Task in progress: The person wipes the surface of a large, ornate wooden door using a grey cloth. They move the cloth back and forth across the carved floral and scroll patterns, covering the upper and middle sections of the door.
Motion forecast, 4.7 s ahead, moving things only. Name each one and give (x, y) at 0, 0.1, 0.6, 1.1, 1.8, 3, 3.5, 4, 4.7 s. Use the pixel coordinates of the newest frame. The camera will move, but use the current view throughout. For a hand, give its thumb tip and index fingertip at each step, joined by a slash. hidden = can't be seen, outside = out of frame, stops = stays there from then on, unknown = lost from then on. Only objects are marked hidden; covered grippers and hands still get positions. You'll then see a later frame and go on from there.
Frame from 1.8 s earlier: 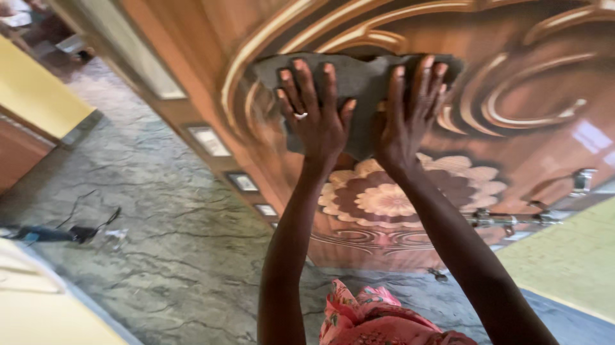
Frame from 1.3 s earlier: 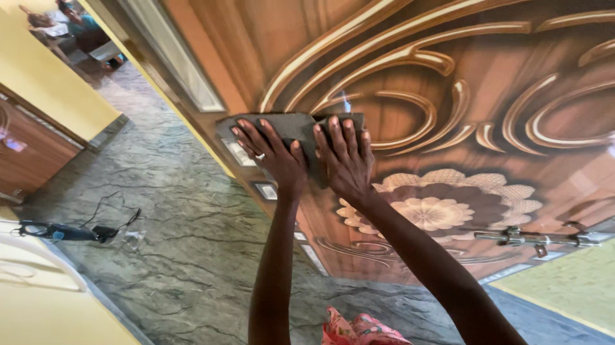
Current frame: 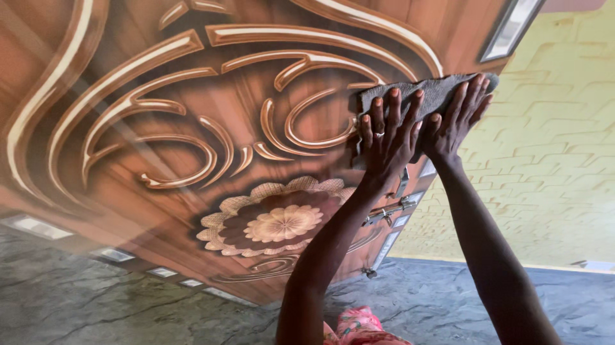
grey cloth: (423, 113) (423, 112) (300, 126) (145, 171) (232, 159) (204, 152) (196, 188) (323, 141) (252, 104)
left hand: (418, 119)/(418, 95) (417, 120)/(415, 95) (290, 133)/(270, 105) (136, 174)/(81, 155) (229, 167)/(195, 147) (187, 159)/(154, 138) (191, 190)/(153, 181) (317, 148)/(300, 127) (242, 112)/(213, 86)
right hand: (439, 112)/(465, 83) (439, 110)/(469, 80) (315, 122)/(328, 93) (169, 173)/(149, 146) (248, 160)/(255, 133) (221, 155)/(229, 120) (212, 184)/(199, 164) (332, 141)/(343, 118) (263, 111)/(277, 70)

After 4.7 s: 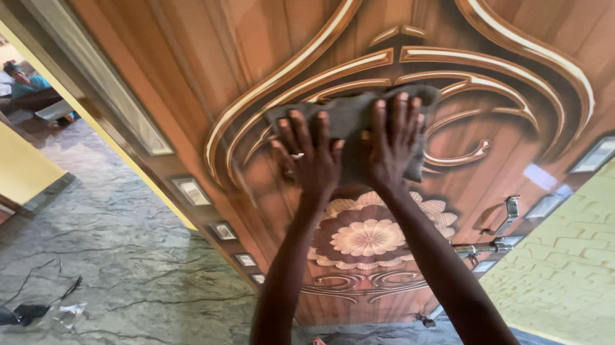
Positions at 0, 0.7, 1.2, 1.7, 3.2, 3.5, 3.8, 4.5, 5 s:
grey cloth: (352, 132) (440, 121) (569, 144) (525, 147) (544, 133) (541, 136) (509, 142) (340, 164) (340, 171)
left hand: (341, 139)/(321, 112) (424, 136)/(407, 105) (547, 159)/(559, 130) (500, 163)/(501, 134) (532, 145)/(522, 112) (526, 148)/(519, 116) (490, 153)/(483, 124) (337, 173)/(305, 149) (339, 171)/(302, 150)
right hand: (359, 139)/(382, 104) (456, 119)/(476, 89) (586, 146)/outside (540, 147)/(576, 122) (560, 137)/(592, 107) (560, 142)/(591, 111) (527, 145)/(559, 117) (360, 166)/(365, 143) (357, 170)/(360, 147)

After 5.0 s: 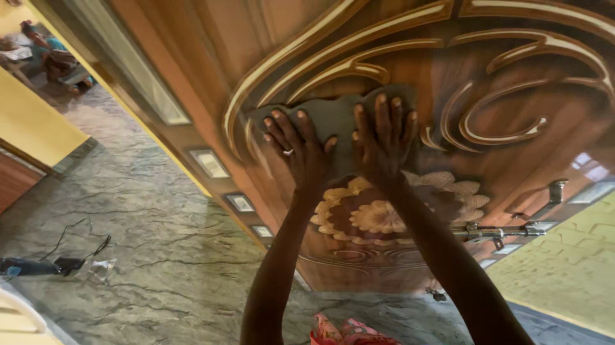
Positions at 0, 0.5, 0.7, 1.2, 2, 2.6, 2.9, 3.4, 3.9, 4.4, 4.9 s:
grey cloth: (338, 132) (528, 85) (587, 85) (517, 92) (241, 152) (301, 154) (381, 128) (505, 117) (495, 93) (494, 103) (419, 107)
left hand: (338, 132)/(299, 109) (508, 95)/(510, 53) (555, 98)/(572, 56) (489, 107)/(493, 68) (229, 152)/(184, 134) (293, 159)/(253, 137) (370, 136)/(339, 109) (486, 121)/(477, 89) (470, 104)/(464, 71) (471, 109)/(469, 77) (398, 115)/(385, 83)
right hand: (357, 131)/(360, 106) (545, 94)/(586, 53) (596, 100)/outside (530, 102)/(576, 62) (258, 150)/(241, 128) (318, 158)/(316, 136) (398, 135)/(414, 110) (525, 117)/(561, 87) (529, 88)/(572, 55) (526, 100)/(558, 68) (444, 109)/(470, 75)

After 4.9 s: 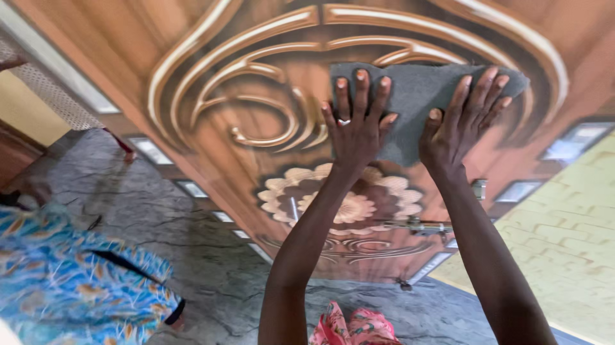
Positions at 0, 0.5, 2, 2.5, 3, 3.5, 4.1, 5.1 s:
grey cloth: (415, 107) (284, 108) (501, 105) (536, 132) (378, 147) (266, 159) (287, 104) (589, 89)
left hand: (394, 113)/(384, 81) (273, 114)/(240, 84) (482, 117)/(468, 80) (508, 138)/(512, 107) (361, 153)/(347, 126) (262, 161)/(229, 146) (280, 113)/(239, 76) (562, 95)/(574, 53)
right hand: (440, 110)/(467, 78) (305, 110)/(312, 78) (528, 108)/(564, 69) (554, 134)/(597, 104) (394, 151)/(413, 128) (283, 164)/(276, 142) (312, 106)/(314, 76) (611, 97)/outside

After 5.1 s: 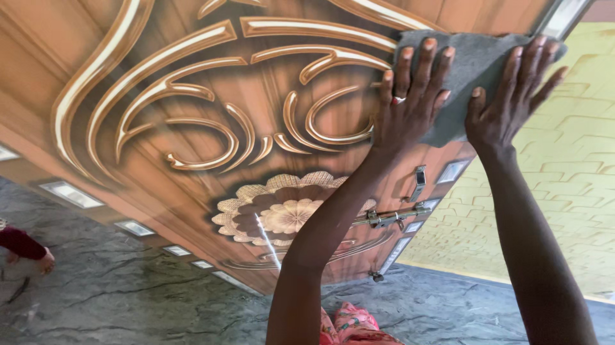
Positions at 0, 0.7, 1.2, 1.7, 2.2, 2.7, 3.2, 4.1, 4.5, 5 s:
grey cloth: (465, 82) (349, 105) (196, 123) (179, 172) (237, 127) (344, 95) (398, 99) (243, 133) (164, 155) (179, 195)
left hand: (446, 90)/(445, 55) (336, 113)/(322, 82) (174, 119)/(142, 92) (161, 165)/(120, 154) (228, 126)/(184, 103) (333, 98)/(304, 64) (385, 101)/(368, 69) (229, 133)/(189, 106) (150, 155)/(94, 135) (171, 194)/(127, 184)
right hand: (483, 88)/(519, 50) (350, 112)/(364, 79) (206, 129)/(194, 101) (189, 174)/(170, 152) (248, 130)/(256, 96) (358, 93)/(378, 55) (412, 100)/(433, 64) (261, 133)/(266, 102) (182, 154)/(173, 125) (194, 191)/(176, 172)

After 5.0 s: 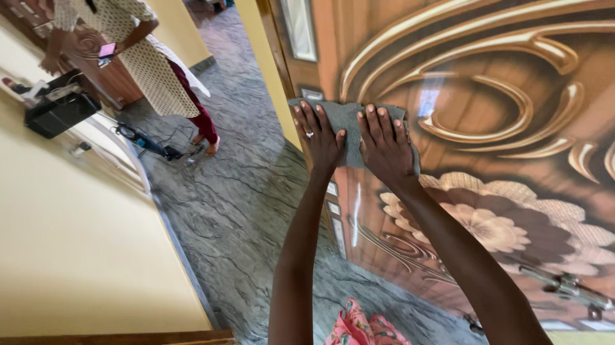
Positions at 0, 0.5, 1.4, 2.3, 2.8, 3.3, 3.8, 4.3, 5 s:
grey cloth: (351, 132) (444, 144) outside (523, 125) (398, 99) (369, 152) (442, 177) (604, 172) outside
left hand: (343, 129)/(317, 105) (433, 141)/(407, 112) outside (508, 117)/(502, 77) (388, 95)/(368, 59) (363, 146)/(343, 124) (439, 177)/(408, 148) (585, 185)/(571, 142) outside
right hand: (366, 135)/(364, 112) (456, 151)/(474, 129) outside (537, 133)/(584, 106) (414, 111)/(426, 83) (383, 157)/(380, 137) (453, 183)/(459, 163) outside outside

